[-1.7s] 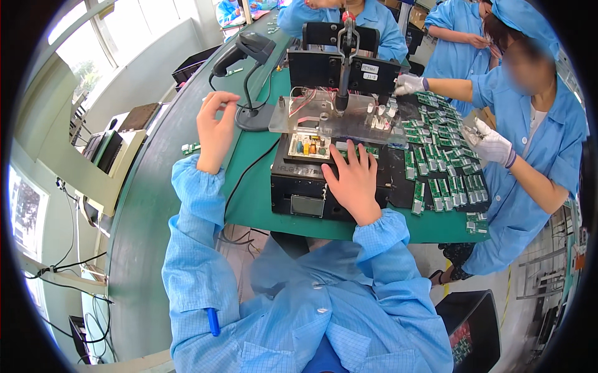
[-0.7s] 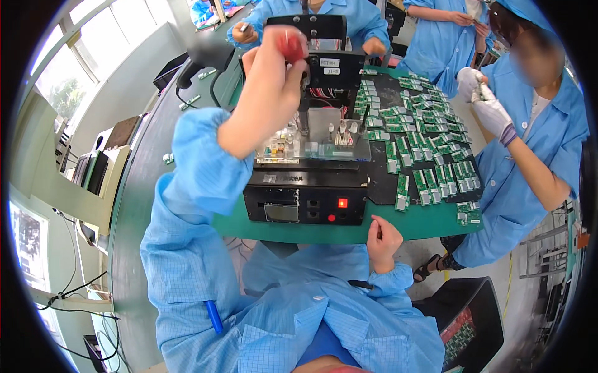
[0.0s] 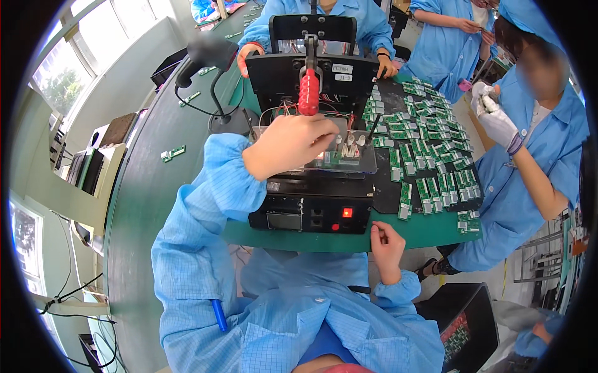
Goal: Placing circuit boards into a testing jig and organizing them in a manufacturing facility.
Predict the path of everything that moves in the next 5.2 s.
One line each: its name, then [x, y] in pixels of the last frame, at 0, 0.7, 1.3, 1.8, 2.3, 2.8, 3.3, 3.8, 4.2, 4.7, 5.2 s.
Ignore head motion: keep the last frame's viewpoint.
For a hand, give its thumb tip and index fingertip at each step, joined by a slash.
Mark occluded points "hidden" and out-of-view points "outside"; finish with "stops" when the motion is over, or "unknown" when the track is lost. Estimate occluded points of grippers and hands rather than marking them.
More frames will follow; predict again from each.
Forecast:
right hand: [375, 227]/[376, 224] [351, 149]/[354, 142] [356, 142]/[361, 139] [356, 140]/[362, 137] [355, 138]/[359, 133] [353, 139]/[361, 135] [366, 137]/[367, 133] [352, 141]/[352, 134] [368, 134]/[366, 129] [365, 136]/[364, 131] [354, 140]/[361, 137]

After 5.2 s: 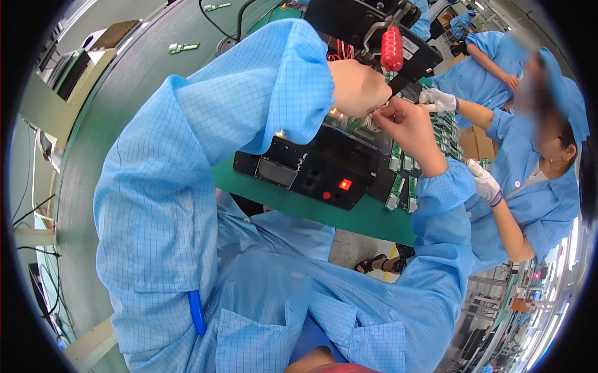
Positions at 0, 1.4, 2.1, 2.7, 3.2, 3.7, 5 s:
left hand: [357, 108]/[361, 105] [366, 122]/[369, 108] [371, 153]/[382, 130] [371, 155]/[382, 128] [377, 156]/[383, 132] [378, 153]/[384, 137] [377, 165]/[384, 144]
right hand: [377, 115]/[385, 115] [390, 108]/[393, 101] [366, 110]/[366, 104] [366, 110]/[368, 106] [364, 109]/[364, 105] [363, 111]/[365, 105] [364, 105]/[372, 86]

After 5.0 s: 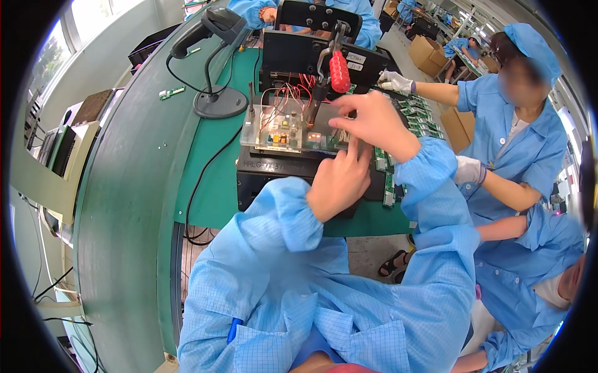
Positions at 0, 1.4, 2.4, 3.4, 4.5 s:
red toggle clamp handle: [339, 72] [339, 72] [339, 72] hidden [330, 5]
green circuit board: [327, 142] [343, 173] [243, 53] [203, 96] [152, 171]
left hand: [362, 171]/[363, 150] [308, 173]/[313, 162] [235, 50]/[241, 48] [194, 92]/[197, 98] [331, 168]/[324, 141]
right hand: [335, 122]/[338, 104] [421, 173]/[411, 172] [324, 258]/[323, 255] [393, 93]/[384, 69] outside

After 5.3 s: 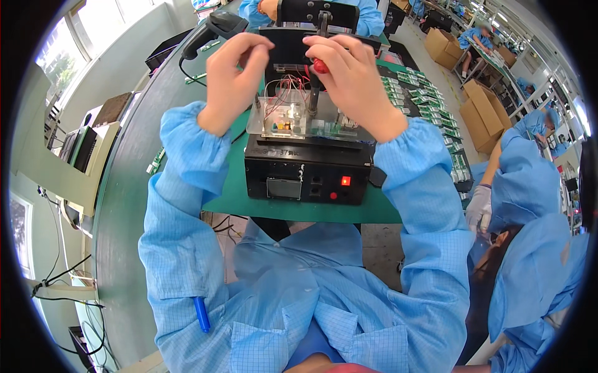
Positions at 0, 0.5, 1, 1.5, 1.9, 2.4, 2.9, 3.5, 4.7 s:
red toggle clamp handle: [320, 65] [325, 58] [325, 58] [325, 58] [325, 58] [319, 59] [318, 25] outside hidden
green circuit board: [332, 128] [332, 128] [332, 128] [332, 128] [332, 128] [332, 128] [332, 128] [345, 131] [387, 183]
left hand: [262, 52]/[266, 49] [324, 107]/[333, 100] [323, 110]/[340, 106] [319, 110]/[341, 111] [322, 110]/[341, 110] [312, 76]/[307, 53] [341, 37]/[325, 27] outside/[337, 2] [360, 179]/[363, 174]
right hand: [319, 64]/[312, 46] [358, 101]/[357, 88] [353, 112]/[354, 103] [349, 113]/[355, 111] [351, 113]/[356, 111] [385, 140]/[386, 133] [386, 185]/[387, 180] [318, 158]/[323, 140] [363, 202]/[373, 192]

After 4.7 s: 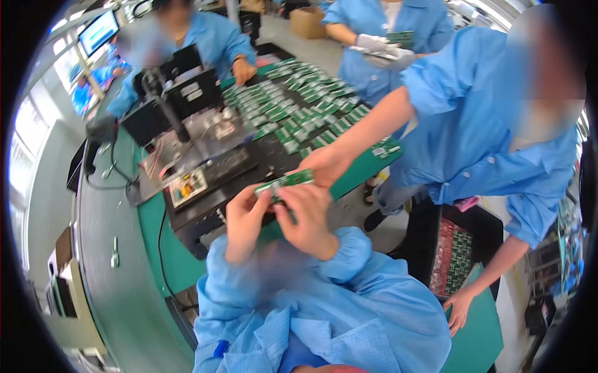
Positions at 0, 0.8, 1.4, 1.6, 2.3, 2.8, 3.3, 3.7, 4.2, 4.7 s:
red toggle clamp handle: hidden [156, 57] hidden hidden hidden hidden [142, 69] [167, 120] stops
green circuit board: [285, 184] [418, 152] hidden hidden hidden hidden hidden hidden hidden hidden
green circuit board: hidden hidden [297, 173] [255, 183] [227, 168] stops
left hand: [270, 192]/[272, 187] [334, 146]/[341, 148] [186, 247]/[200, 249] [172, 258]/[185, 256] [163, 265]/[177, 264] [88, 148]/[100, 140] [154, 64]/[148, 47] [181, 164]/[170, 143] [215, 157]/[218, 146] [213, 156]/[214, 150]
right hand: [283, 209]/[283, 197] [327, 192]/[320, 181] [302, 178]/[293, 169] [260, 189]/[250, 179] [225, 170]/[217, 163] [233, 219]/[222, 200] [300, 254]/[290, 244] [283, 195]/[277, 189] [232, 143]/[234, 137] [233, 145]/[237, 139]

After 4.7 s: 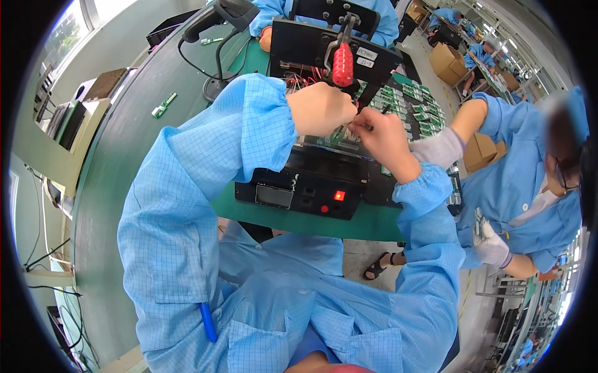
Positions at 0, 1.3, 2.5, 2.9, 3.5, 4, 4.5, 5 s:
left hand: [329, 121]/[333, 116] [331, 120]/[333, 118] [329, 125]/[331, 121] [353, 154]/[359, 130] [356, 173]/[355, 155] [326, 132]/[332, 116] [356, 173]/[361, 148] [357, 171]/[364, 146]
right hand: [352, 126]/[359, 124] [350, 126]/[360, 122] [353, 123]/[362, 123] [372, 111]/[372, 107] [351, 122]/[352, 112] [359, 128]/[356, 117] [349, 109]/[351, 105] [349, 114]/[350, 108]

